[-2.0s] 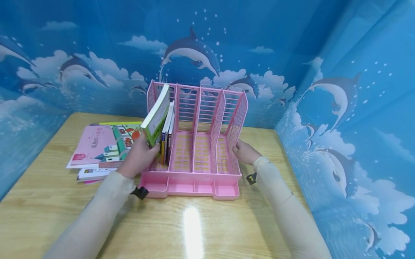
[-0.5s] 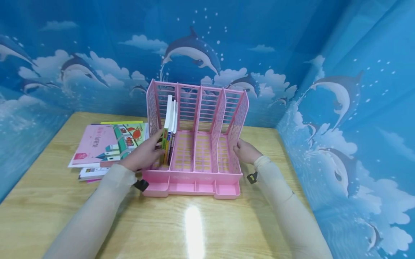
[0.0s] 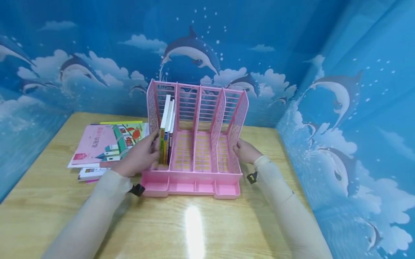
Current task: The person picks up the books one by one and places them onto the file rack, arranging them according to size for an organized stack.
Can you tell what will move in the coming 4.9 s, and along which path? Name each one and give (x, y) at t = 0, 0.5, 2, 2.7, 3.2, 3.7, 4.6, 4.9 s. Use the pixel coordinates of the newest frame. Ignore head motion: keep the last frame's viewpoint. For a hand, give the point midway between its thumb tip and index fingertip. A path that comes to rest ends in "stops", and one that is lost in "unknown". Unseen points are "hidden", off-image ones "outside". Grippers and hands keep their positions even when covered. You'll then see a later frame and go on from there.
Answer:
pink picture book with crab cover: (108, 144) (108, 144) (112, 143) (111, 144) (95, 131) (94, 121) (99, 83) (142, 91)
left hand: (158, 138) (89, 136) (83, 156) (80, 157) (59, 131) (66, 114) (53, 91) (104, 94)

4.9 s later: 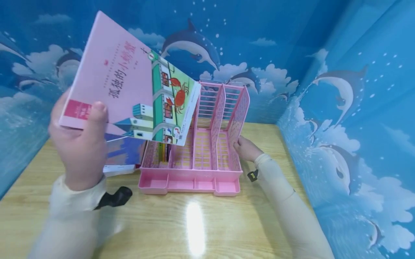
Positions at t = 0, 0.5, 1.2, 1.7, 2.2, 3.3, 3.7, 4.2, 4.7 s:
pink picture book with crab cover: (135, 88) (160, 98) (183, 118) (190, 120) (191, 117) (196, 123) stops
left hand: (97, 91) (140, 98) (178, 115) (187, 119) (191, 119) (196, 134) (191, 136) (137, 128) (66, 143)

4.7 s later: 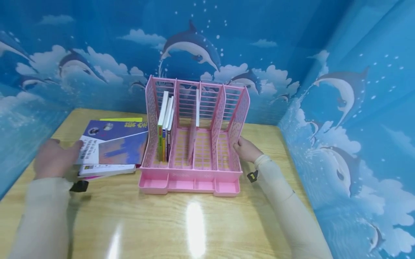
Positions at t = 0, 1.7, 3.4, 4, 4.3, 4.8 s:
blue-purple book with white band: (112, 142) hidden (99, 75) (162, 94) (172, 103) (188, 120)

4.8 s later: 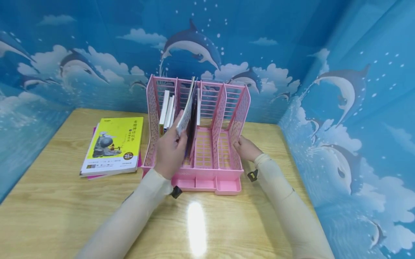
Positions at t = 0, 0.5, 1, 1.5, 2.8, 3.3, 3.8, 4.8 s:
blue-purple book with white band: (189, 119) (194, 119) (189, 123) (196, 125) (185, 127) stops
thick yellow book: (114, 145) (114, 145) (114, 145) (114, 145) (114, 145) (114, 145) (115, 144) (105, 138)
left hand: (183, 120) (194, 123) (187, 123) (195, 129) (91, 128) (87, 152) (95, 158) (84, 143)

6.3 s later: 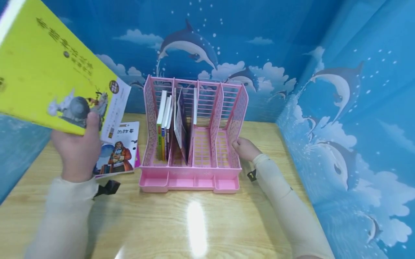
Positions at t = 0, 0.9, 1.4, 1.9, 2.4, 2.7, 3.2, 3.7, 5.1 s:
thick yellow book: (62, 79) (199, 78) (218, 98) (217, 108) (213, 113) (214, 115) (218, 122) (213, 122) (203, 124)
left hand: (84, 100) (202, 116) (212, 118) (212, 123) (208, 125) (212, 127) (215, 136) (212, 136) (161, 114)
right hand: (231, 138) (231, 139) (231, 141) (231, 140) (231, 140) (230, 139) (232, 141) (237, 142) (238, 144)

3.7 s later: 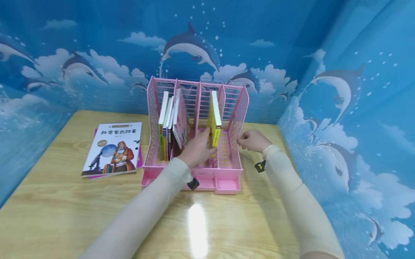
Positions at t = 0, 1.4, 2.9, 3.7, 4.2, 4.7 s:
white book with scientist cover: (113, 148) (113, 148) (113, 146) (104, 116) (104, 121) (83, 89)
left hand: (213, 137) (164, 115) (93, 154) (90, 126) (102, 124) (105, 111)

